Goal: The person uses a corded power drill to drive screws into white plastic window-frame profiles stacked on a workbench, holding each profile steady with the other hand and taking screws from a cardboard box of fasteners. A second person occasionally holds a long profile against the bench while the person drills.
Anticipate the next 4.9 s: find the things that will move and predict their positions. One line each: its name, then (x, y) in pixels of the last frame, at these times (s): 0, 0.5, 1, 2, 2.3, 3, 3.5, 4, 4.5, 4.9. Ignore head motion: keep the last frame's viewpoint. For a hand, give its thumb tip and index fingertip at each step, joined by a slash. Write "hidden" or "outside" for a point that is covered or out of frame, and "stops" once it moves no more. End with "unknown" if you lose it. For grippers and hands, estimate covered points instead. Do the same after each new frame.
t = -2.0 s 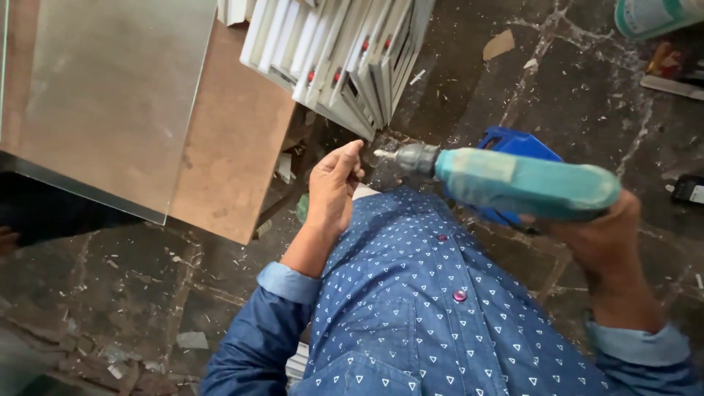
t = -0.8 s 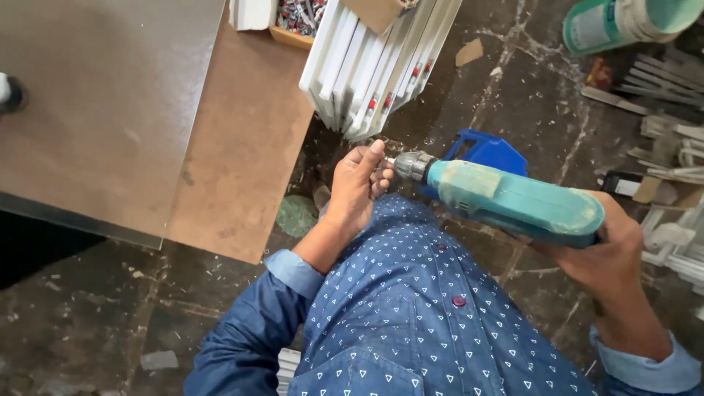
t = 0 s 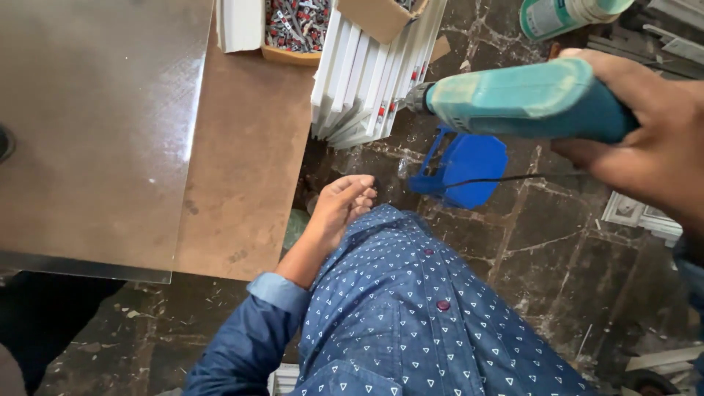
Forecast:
teal corded power drill: (515, 101) (504, 75) (501, 96) (513, 110) (524, 100) (534, 76) (535, 76) (528, 73) (508, 82) (554, 108)
left hand: (366, 180)/(371, 181) (357, 169)/(362, 170) (356, 177)/(360, 177) (381, 157)/(381, 155) (380, 150)/(380, 145) (363, 137)/(365, 125) (361, 133)/(364, 127) (369, 130)/(372, 137) (391, 142)/(387, 134) (425, 160)/(422, 150)
right hand: (550, 149)/(566, 59) (535, 113)/(534, 28) (532, 136)/(528, 63) (555, 139)/(536, 75) (564, 130)/(546, 66) (573, 104)/(555, 39) (576, 97)/(553, 38) (576, 87)/(543, 40) (549, 85)/(524, 63) (596, 124)/(587, 83)

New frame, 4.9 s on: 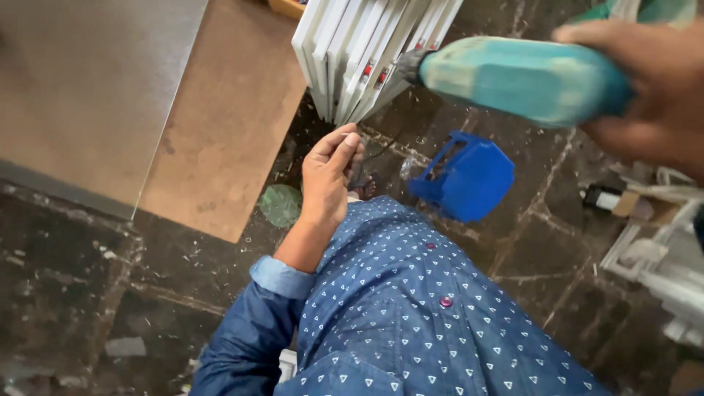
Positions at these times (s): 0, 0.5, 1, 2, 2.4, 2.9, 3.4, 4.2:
teal corded power drill: (515, 77) (544, 171) (525, 119) (424, 32) (426, 33) (433, 37) (442, 33) (415, 38)
small metal screw: (345, 134) (396, 138) (384, 98) hidden hidden hidden hidden hidden
left hand: (352, 136)/(354, 124) (383, 125)/(393, 128) (371, 98)/(389, 104) (302, 92)/(301, 92) (298, 83)/(301, 79) (315, 76)/(325, 67) (301, 77)/(299, 67) (286, 103)/(284, 80)
right hand: (573, 112)/(565, 36) (577, 208)/(597, 152) (553, 167)/(579, 96) (463, 87)/outside (465, 92)/outside (477, 91)/outside (493, 86)/outside (477, 58)/outside

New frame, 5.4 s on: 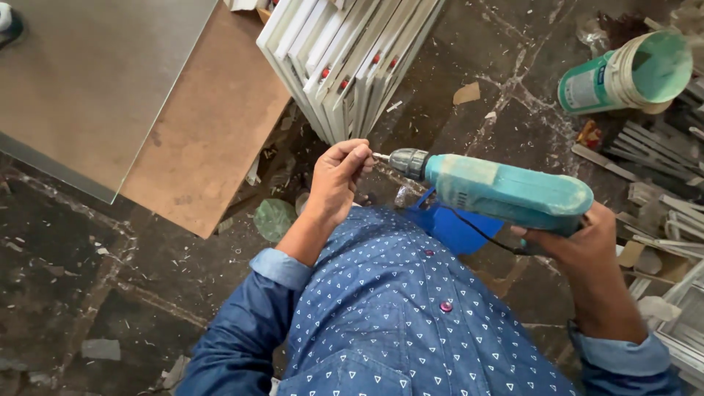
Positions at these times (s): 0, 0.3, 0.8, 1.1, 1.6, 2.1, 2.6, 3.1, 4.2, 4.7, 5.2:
teal corded power drill: (497, 190) (496, 185) (474, 111) (432, 8) outside outside outside outside (404, 7) (562, 20) (560, 122)
small metal screw: (370, 154) (372, 149) (336, 79) (321, 15) hidden hidden hidden hidden hidden hidden hidden
left hand: (362, 149)/(366, 144) (363, 143)/(367, 145) (349, 130)/(357, 138) (287, 89)/(267, 49) (288, 79)/(268, 13) (290, 76)/(267, 8) (289, 78)/(266, 9) (292, 78)/(268, 8) (301, 58)/outside unknown
right hand: (519, 232)/(530, 196) (515, 229)/(528, 191) (501, 155)/(534, 91) (453, 57)/outside (423, 8)/outside (427, 6)/outside (438, 12)/outside (445, 19)/outside (482, 6)/outside (607, 74)/outside (557, 163)/(584, 135)

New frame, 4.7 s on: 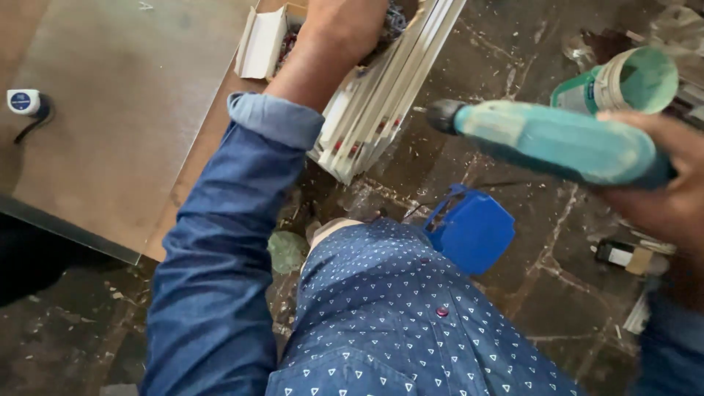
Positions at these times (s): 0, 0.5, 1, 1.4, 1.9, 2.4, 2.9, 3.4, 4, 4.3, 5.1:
teal corded power drill: (544, 141) (552, 196) (531, 192) (529, 190) (540, 196) (546, 193) (573, 214) (568, 244) (655, 195) (642, 129) outside
small metal screw: hidden hidden (362, 117) (388, 136) (416, 156) (425, 160) (420, 150) (413, 159) (484, 133) (482, 130) (475, 119)
right hand: (588, 190)/(595, 128) (554, 234)/(576, 208) (539, 230)/(547, 197) (537, 227)/(542, 196) (555, 234)/(561, 205) (566, 231)/(574, 199) (586, 258)/(599, 228) (575, 295)/(596, 256) (651, 267)/(672, 223) (671, 185)/(675, 139) (701, 224)/outside

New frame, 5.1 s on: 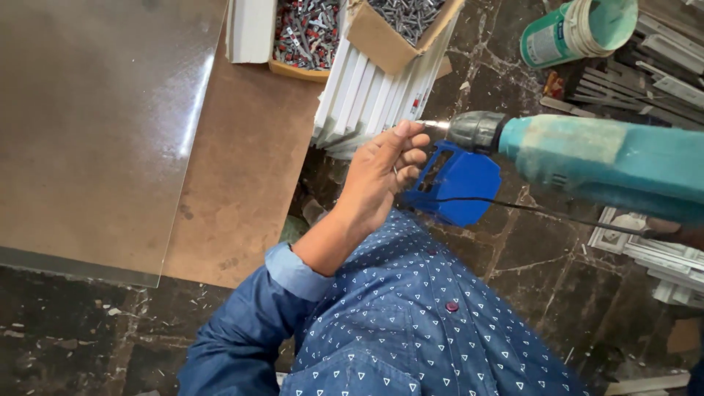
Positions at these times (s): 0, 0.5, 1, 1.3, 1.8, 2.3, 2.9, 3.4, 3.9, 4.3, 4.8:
teal corded power drill: (603, 160) (597, 180) (607, 152) (585, 101) (540, 78) (532, 80) (527, 81) (529, 78) (522, 83) (519, 83) (514, 86)
left hand: (403, 129)/(421, 130) (405, 133)/(415, 138) (397, 136)/(424, 154) (342, 106)/(330, 94) (336, 107)/(321, 105) (335, 109)/(321, 107) (335, 107)/(321, 105) (336, 106)/(322, 106) (337, 109)/(323, 109) stops
right hand: (598, 196)/(609, 156) (604, 204)/(616, 165) (610, 200)/(622, 158) (605, 154)/(608, 105) (573, 121)/(586, 58) (570, 124)/(584, 56) (566, 125)/(576, 55) (567, 126)/(580, 61) (574, 130)/(579, 66) (569, 123)/(577, 57) (569, 123)/(570, 60)

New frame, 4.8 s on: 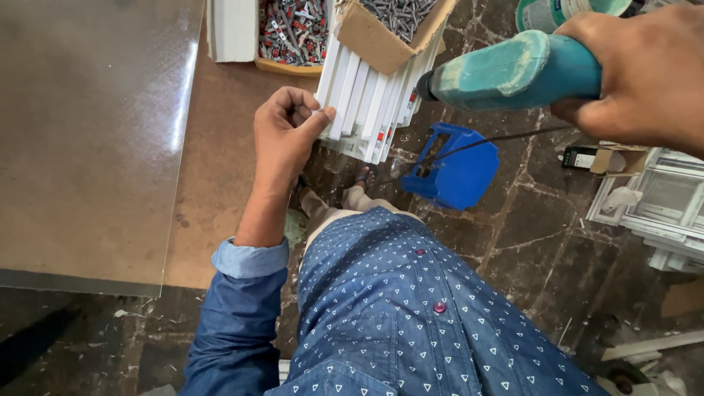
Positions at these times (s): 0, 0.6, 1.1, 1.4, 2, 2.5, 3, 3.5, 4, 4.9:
teal corded power drill: (504, 74) (492, 84) (458, 38) (534, 7) (532, 127) (572, 111) (618, 48) outside outside outside
small metal screw: hidden hidden hidden hidden (408, 133) (428, 112) (447, 60) hidden hidden hidden
left hand: (329, 110)/(316, 110) (328, 109)/(314, 108) (263, 157)/(253, 138) (320, 183)/(314, 176) (398, 127)/(401, 128) (417, 106)/(420, 110) (448, 105)/(450, 111) (407, 99)/(410, 119) (406, 96)/(411, 114) (405, 96)/(410, 109)
right hand: (558, 110)/(559, 46) (560, 90)/(529, 57) (511, 17)/outside (586, 48)/outside (568, 155)/(566, 123) (606, 145)/(610, 108) (679, 86)/(678, 30) (656, 8)/outside (646, 5)/outside (640, 15)/outside

